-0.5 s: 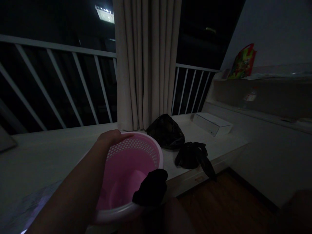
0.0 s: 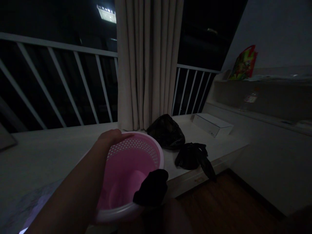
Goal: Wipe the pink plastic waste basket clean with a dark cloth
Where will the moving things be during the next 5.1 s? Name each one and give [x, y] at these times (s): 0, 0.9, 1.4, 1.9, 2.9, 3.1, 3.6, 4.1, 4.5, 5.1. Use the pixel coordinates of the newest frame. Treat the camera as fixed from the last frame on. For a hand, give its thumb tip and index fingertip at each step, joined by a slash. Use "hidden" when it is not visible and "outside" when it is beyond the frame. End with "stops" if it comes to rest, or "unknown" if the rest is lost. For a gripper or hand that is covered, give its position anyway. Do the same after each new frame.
pink plastic waste basket: [123, 178] [122, 177] [123, 176] [123, 177] [122, 178] [122, 177] [122, 176] [122, 175] [121, 173] [120, 171]
dark cloth: [152, 189] [145, 192] [146, 194] [143, 195] [130, 205] [143, 189] [128, 204] [130, 199] [121, 206] [125, 199]

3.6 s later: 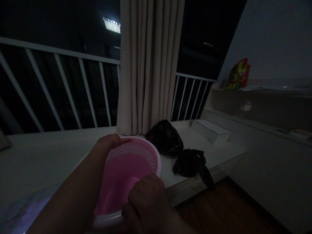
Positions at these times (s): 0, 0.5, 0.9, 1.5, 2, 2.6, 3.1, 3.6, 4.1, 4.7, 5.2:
dark cloth: [125, 213] [127, 207] [117, 215] [122, 207] [125, 201] [121, 202] [118, 203] [119, 198] [131, 195] [134, 197] [131, 197]
right hand: [128, 198]/[136, 203] [126, 198]/[133, 204] [118, 203]/[126, 206] [112, 202]/[121, 203] [118, 195]/[127, 200] [111, 200]/[122, 201] [114, 198]/[123, 201] [121, 194]/[126, 201] [128, 192]/[133, 198] [135, 193]/[135, 196] [127, 198]/[136, 201]

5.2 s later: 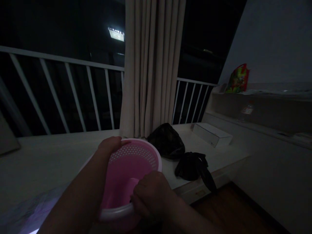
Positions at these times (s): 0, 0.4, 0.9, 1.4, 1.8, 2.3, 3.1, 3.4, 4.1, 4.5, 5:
dark cloth: [133, 200] [130, 205] [132, 204] [131, 207] [126, 211] [127, 209] [128, 206] [135, 206] [134, 208] [131, 210] [136, 209]
right hand: [130, 199]/[139, 202] [122, 212]/[131, 208] [134, 218]/[131, 206] [124, 227]/[133, 203] [115, 232]/[129, 205] [115, 228]/[131, 204] [112, 228]/[130, 202] [121, 229]/[134, 202] [120, 230]/[134, 205] outside/[131, 207] [120, 231]/[133, 207]

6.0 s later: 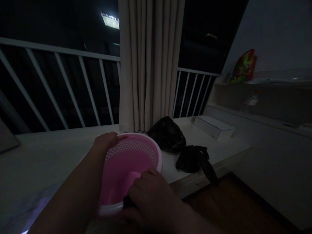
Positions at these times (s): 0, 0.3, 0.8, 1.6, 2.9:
pink plastic waste basket: [121, 176] [122, 177] [121, 174] [125, 172] [125, 170]
dark cloth: [129, 203] [136, 198] [132, 200] [132, 200] [127, 207]
right hand: [115, 223]/[130, 200] [120, 211]/[134, 198] [122, 196]/[132, 195] [121, 195]/[131, 195] [122, 193]/[132, 194]

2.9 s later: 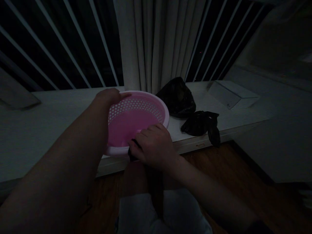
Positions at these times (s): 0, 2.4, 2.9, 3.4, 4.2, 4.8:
pink plastic waste basket: [131, 125] [124, 129] stops
dark cloth: [133, 150] [137, 145] stops
right hand: [127, 140]/[137, 142] [132, 137]/[141, 140] [132, 136]/[141, 140] [132, 136]/[140, 139] [136, 135]/[144, 140] [135, 136]/[140, 141]

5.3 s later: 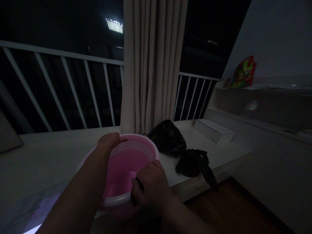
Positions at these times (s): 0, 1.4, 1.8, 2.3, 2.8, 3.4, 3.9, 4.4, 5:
dark cloth: [136, 192] [129, 195] [138, 190] [128, 204] [128, 195] [129, 191] [128, 193] [130, 193] [132, 192]
right hand: [133, 182]/[137, 187] [127, 185]/[132, 189] [134, 181]/[138, 185] [124, 186]/[130, 187] [118, 194]/[129, 194] [122, 187]/[129, 192] [126, 185]/[130, 193] [127, 184]/[130, 192] [129, 183]/[132, 191]

